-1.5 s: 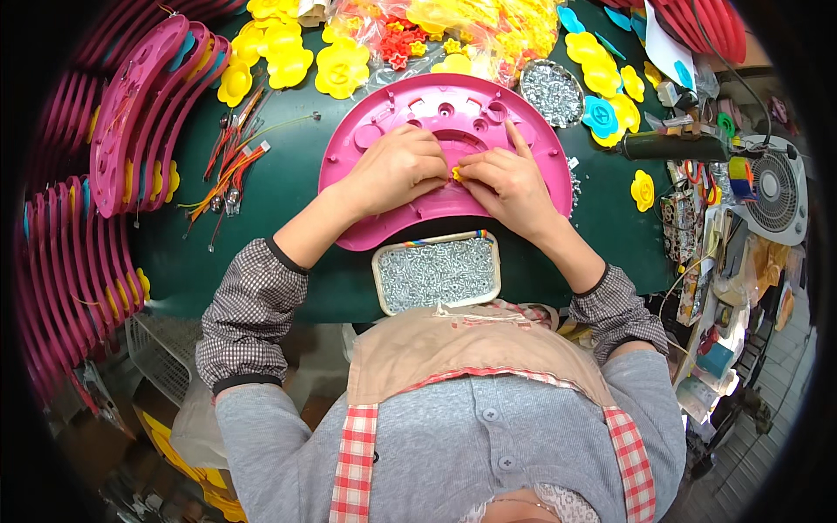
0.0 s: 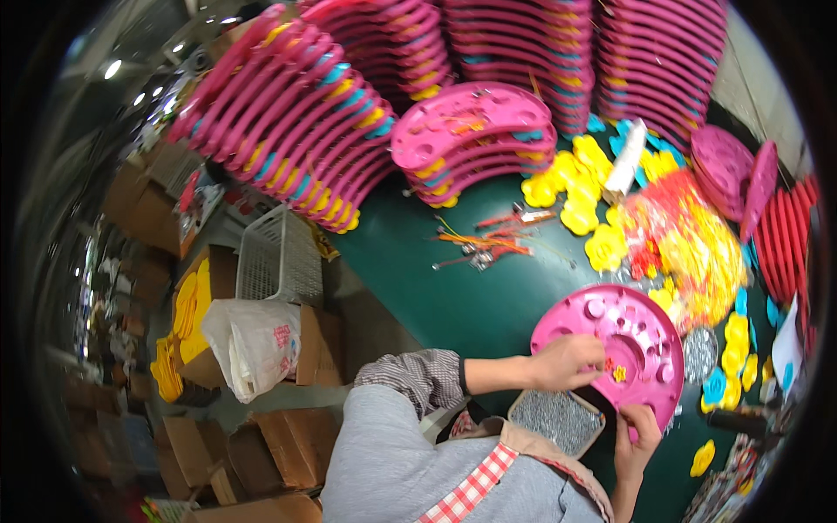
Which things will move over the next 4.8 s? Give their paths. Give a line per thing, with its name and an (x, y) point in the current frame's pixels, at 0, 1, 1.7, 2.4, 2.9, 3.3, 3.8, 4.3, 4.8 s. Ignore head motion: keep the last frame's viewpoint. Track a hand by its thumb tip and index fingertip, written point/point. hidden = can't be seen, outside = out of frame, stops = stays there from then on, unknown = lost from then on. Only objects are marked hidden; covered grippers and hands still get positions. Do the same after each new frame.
dark green electric screwdriver: (741, 422) (741, 422) (741, 422) (741, 422) (741, 422) (727, 451) (713, 475) (733, 464) (720, 449)
left hand: (595, 375)/(594, 368) (592, 356)/(597, 351) (594, 361)/(599, 355) (597, 362)/(598, 357) (601, 358)/(605, 357) (599, 360)/(601, 352) (606, 349)/(612, 340) (648, 421)/(660, 412) (629, 428)/(640, 417)
right hand: (621, 417)/(623, 411) (633, 402)/(636, 397) (614, 382)/(620, 379) (620, 376)/(628, 365) (731, 467)/(744, 465) (712, 446)/(740, 433) (692, 448)/(708, 448) (708, 480)/(728, 472) (705, 437)/(722, 432)

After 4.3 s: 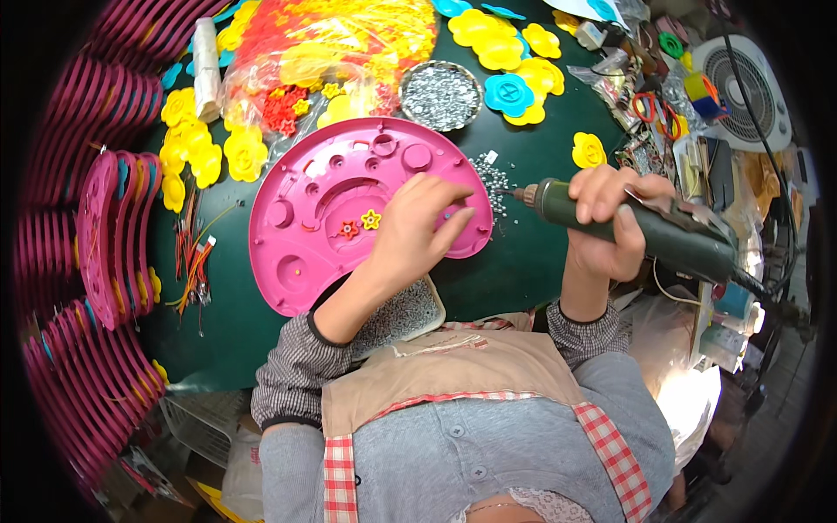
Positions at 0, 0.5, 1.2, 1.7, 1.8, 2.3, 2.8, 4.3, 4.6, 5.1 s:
dark green electric screwdriver: (628, 228) (593, 170) (605, 243) (587, 254) (578, 244) (532, 205) (596, 217) (297, 292) (287, 274) (281, 275)
left hand: (465, 214)/(464, 194) (454, 241)/(451, 220) (455, 230)/(451, 223) (451, 250)/(442, 234) (443, 250)/(434, 234) (434, 257)/(427, 245) (435, 251)/(427, 241) (394, 320)/(389, 315) (397, 316)/(394, 311) (418, 310)/(415, 306)
right hand: (617, 213)/(640, 178) (557, 154)/(574, 130) (613, 245)/(635, 193) (572, 248)/(595, 196) (529, 231)/(559, 191) (472, 207)/(491, 180) (552, 202)/(575, 177) (291, 286)/(283, 244) (280, 276)/(271, 239) (277, 277)/(264, 243)

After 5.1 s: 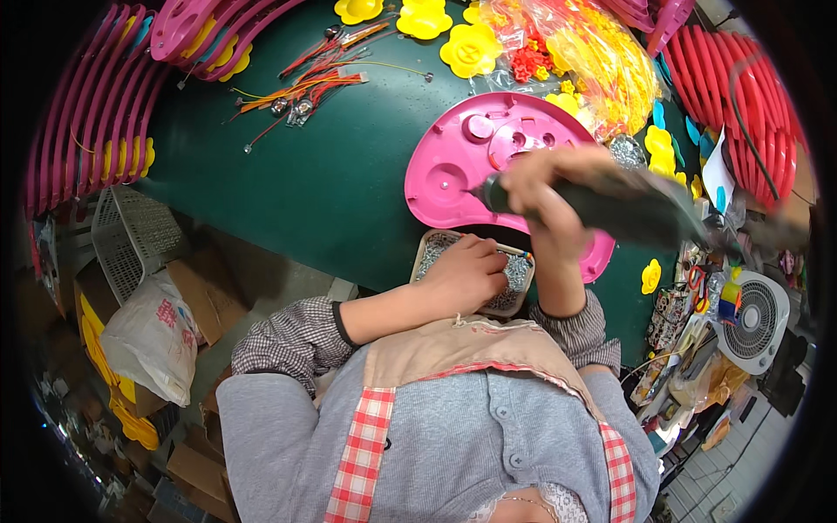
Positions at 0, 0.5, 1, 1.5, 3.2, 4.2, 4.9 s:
dark green electric screwdriver: (595, 205) (635, 322) (637, 324) (642, 296) (645, 274) (642, 311) (634, 309)
narrow orange circuit board with wires: hidden (395, 33) (395, 33) (370, 29) (131, 179) outside hidden
yellow plastic flower: hidden hidden hidden hidden (171, 174) (316, 20) hidden
left hand: (492, 290)/(492, 285) (487, 285)/(477, 278) (498, 281)/(502, 268) (349, 45)/(345, 40) (148, 157)/(146, 163) outside unknown
right hand: (528, 186)/(558, 157) (604, 335)/(634, 300) (613, 334)/(640, 301) (631, 292)/(658, 269) (636, 257)/(649, 234) (630, 298)/(649, 283) (618, 296)/(637, 280)

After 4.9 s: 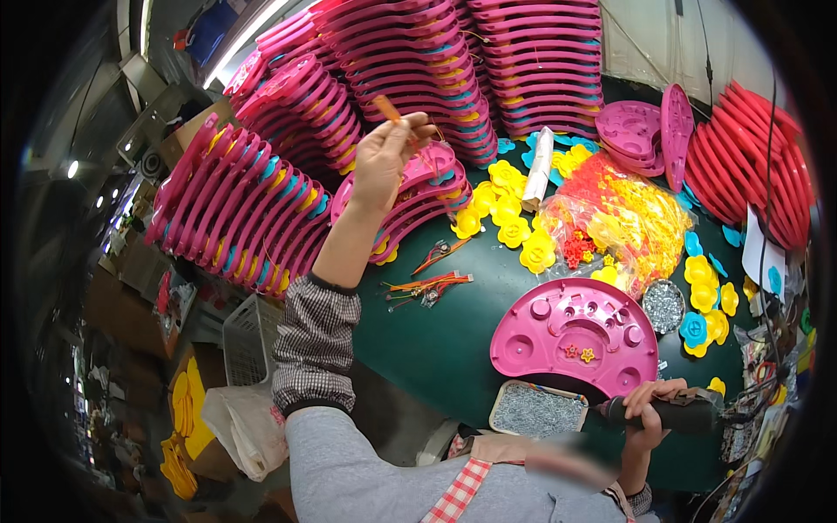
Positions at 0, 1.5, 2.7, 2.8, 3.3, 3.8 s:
dark green electric screwdriver: (660, 413) (597, 363) (663, 375) (660, 372) (662, 366) (643, 414)
narrow orange circuit board with wires: (390, 112) (429, 163) (586, 356) (586, 356) (587, 355) (581, 352)
left hand: (402, 120)/(423, 117) (443, 186)/(463, 154) (579, 361)/(582, 350) (579, 361)/(582, 350) (580, 359)/(583, 350) (568, 414)/(574, 402)
right hand: (643, 405)/(661, 389) (566, 373)/(574, 312) (634, 365)/(658, 347) (632, 362)/(655, 344) (637, 353)/(657, 334) (613, 417)/(634, 393)

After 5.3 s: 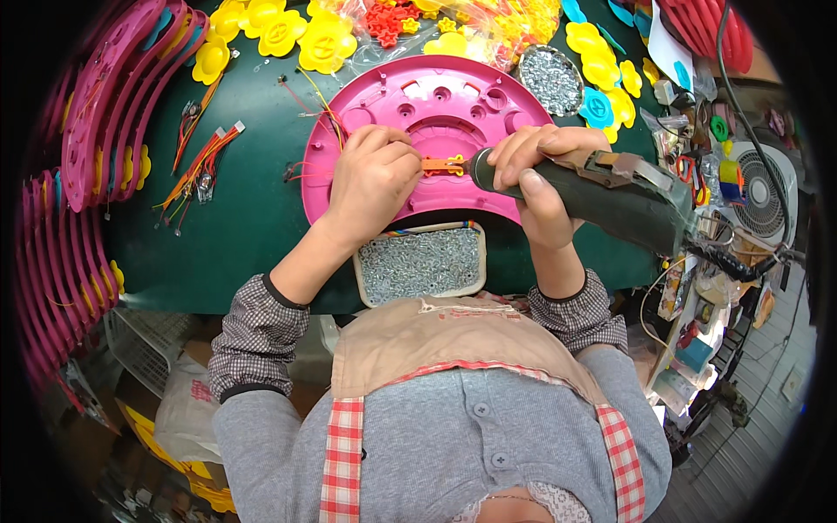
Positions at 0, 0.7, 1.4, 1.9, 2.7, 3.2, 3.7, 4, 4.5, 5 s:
dark green electric screwdriver: (585, 194) (626, 235) (620, 246) (551, 138) (523, 111) (612, 210) (619, 215) (627, 213) (653, 130) (670, 177)
narrow orange circuit board with wires: (438, 165) (450, 177) stops
left hand: (417, 174)/(414, 167) (435, 213)/(436, 206) (443, 232)/(439, 216) (459, 251)/(448, 193) (452, 235)/(441, 185) (284, 173)/(287, 158) (490, 104)/(500, 91) (491, 111)/(495, 98) (487, 120)/(483, 109) (555, 125)/(543, 117)
right hand: (512, 172)/(550, 139) (612, 251)/(642, 196) (612, 266)/(638, 200) (466, 133)/(484, 90) (449, 123)/(460, 86) (567, 191)/(596, 166) (570, 197)/(596, 178) (585, 198)/(611, 178) (616, 93)/(641, 91) (663, 161)/(681, 140)

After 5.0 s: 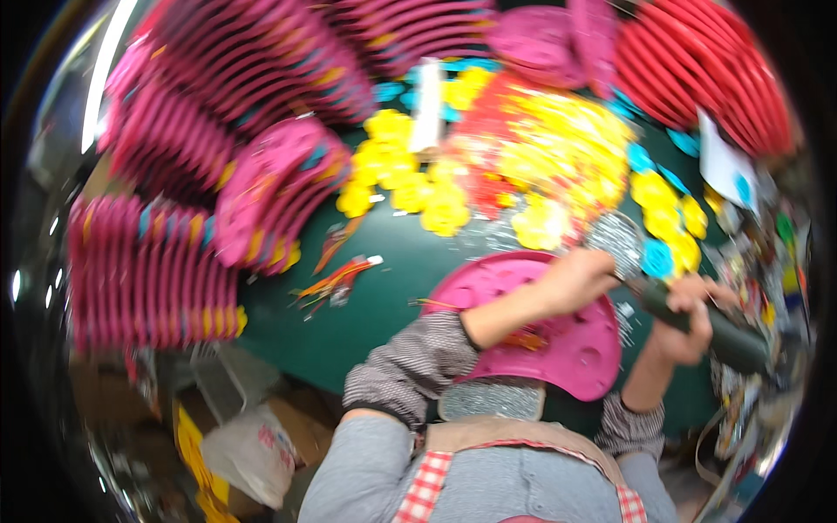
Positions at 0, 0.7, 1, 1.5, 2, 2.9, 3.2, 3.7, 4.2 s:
dark green electric screwdriver: (700, 322) (709, 358) (704, 349) (692, 349) (704, 357) (700, 369) (682, 368) (666, 320) (664, 274)
left hand: (614, 286)/(605, 279) (608, 326)/(598, 313) (608, 320)/(599, 303) (609, 325)/(592, 307) (609, 334)/(597, 316) (601, 248)/(605, 240) (612, 239)/(611, 236) (566, 291)/(564, 286) (562, 307)/(564, 298)
right hand: (694, 309)/(712, 282) (709, 348)/(721, 322) (709, 340)/(720, 313) (714, 344)/(721, 333) (710, 352)/(722, 324) (692, 355)/(711, 334) (666, 344)/(691, 328) (637, 296)/(662, 279) (625, 265)/(638, 247)

